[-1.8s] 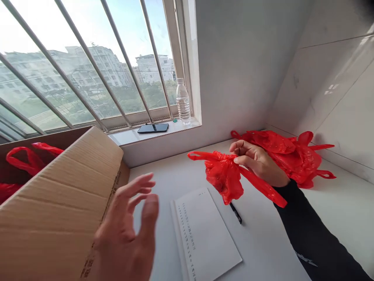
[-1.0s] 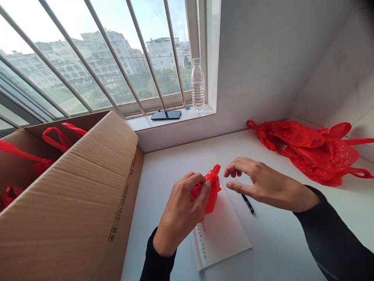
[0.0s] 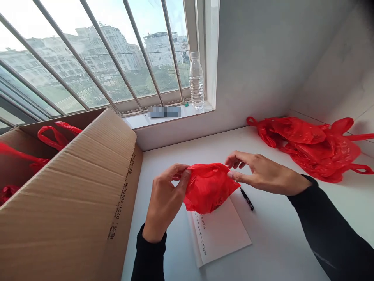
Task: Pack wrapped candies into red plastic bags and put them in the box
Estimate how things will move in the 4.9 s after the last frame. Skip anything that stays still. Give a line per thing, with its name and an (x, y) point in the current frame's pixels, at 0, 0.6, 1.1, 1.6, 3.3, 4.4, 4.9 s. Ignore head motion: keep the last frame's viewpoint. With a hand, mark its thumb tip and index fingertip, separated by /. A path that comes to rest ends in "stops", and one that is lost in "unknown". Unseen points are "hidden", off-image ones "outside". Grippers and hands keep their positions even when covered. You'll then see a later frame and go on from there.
red plastic bag of candies: (209, 187) (208, 183) (204, 184) (201, 181) (213, 192) (206, 206) (207, 206)
left hand: (194, 170)/(198, 170) (196, 168)/(193, 164) (177, 167)/(178, 168) (181, 177)/(172, 174) (184, 217)/(184, 235) (195, 202)/(198, 178) (196, 197)/(204, 180)
right hand: (228, 175)/(227, 170) (224, 168)/(227, 166) (229, 159)/(231, 163) (235, 159)/(242, 146) (273, 191)/(272, 160) unknown

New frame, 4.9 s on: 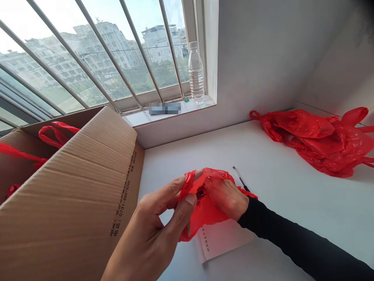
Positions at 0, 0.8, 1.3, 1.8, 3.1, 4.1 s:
left hand: (195, 196)/(204, 177) (200, 193)/(207, 188) (195, 194)/(201, 177) (197, 193)/(204, 176) (198, 196)/(207, 176) (194, 195)/(203, 181)
right hand: (205, 190)/(200, 191) (214, 184)/(211, 185) (219, 183)/(219, 191) (214, 182)/(213, 183) (217, 188)/(210, 187) (222, 188)/(216, 191)

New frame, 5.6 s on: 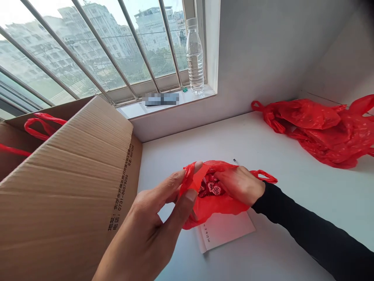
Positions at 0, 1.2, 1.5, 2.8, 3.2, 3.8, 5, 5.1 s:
red plastic bag of candies: (213, 193) (210, 191) (211, 192) (209, 191) (210, 192) (201, 174) (230, 222) (230, 220)
left hand: (195, 194)/(204, 168) (192, 191)/(198, 166) (193, 193)/(200, 168) (197, 193)/(205, 165) (197, 195)/(202, 167) (166, 161)/(141, 128) (224, 165)/(227, 173) (218, 162)/(221, 161)

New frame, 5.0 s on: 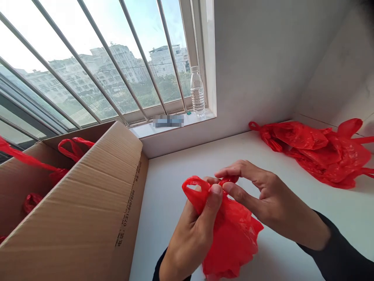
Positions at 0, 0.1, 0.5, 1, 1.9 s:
red plastic bag of candies: (228, 234) (228, 232) (217, 227) (213, 219) (217, 214)
left hand: (222, 184)/(226, 191) (217, 181)/(221, 180) (213, 183)/(217, 193) (210, 202)/(210, 186) (205, 196)/(223, 178)
right hand: (226, 187)/(218, 176) (227, 184)/(224, 182) (225, 218)/(220, 210) (214, 206)/(201, 182) (221, 177)/(222, 181)

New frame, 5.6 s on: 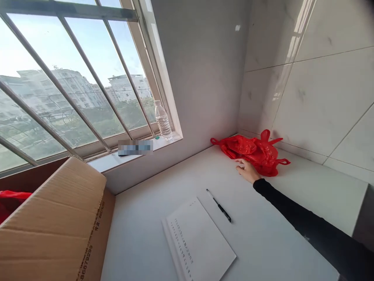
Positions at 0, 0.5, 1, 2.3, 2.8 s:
red plastic bag of candies: (229, 148) (232, 146) (219, 183) (176, 215) (170, 216)
right hand: (236, 165)/(236, 162) (226, 156)/(226, 153) (218, 159)/(213, 155) (190, 195)/(192, 199) (191, 188)/(202, 194)

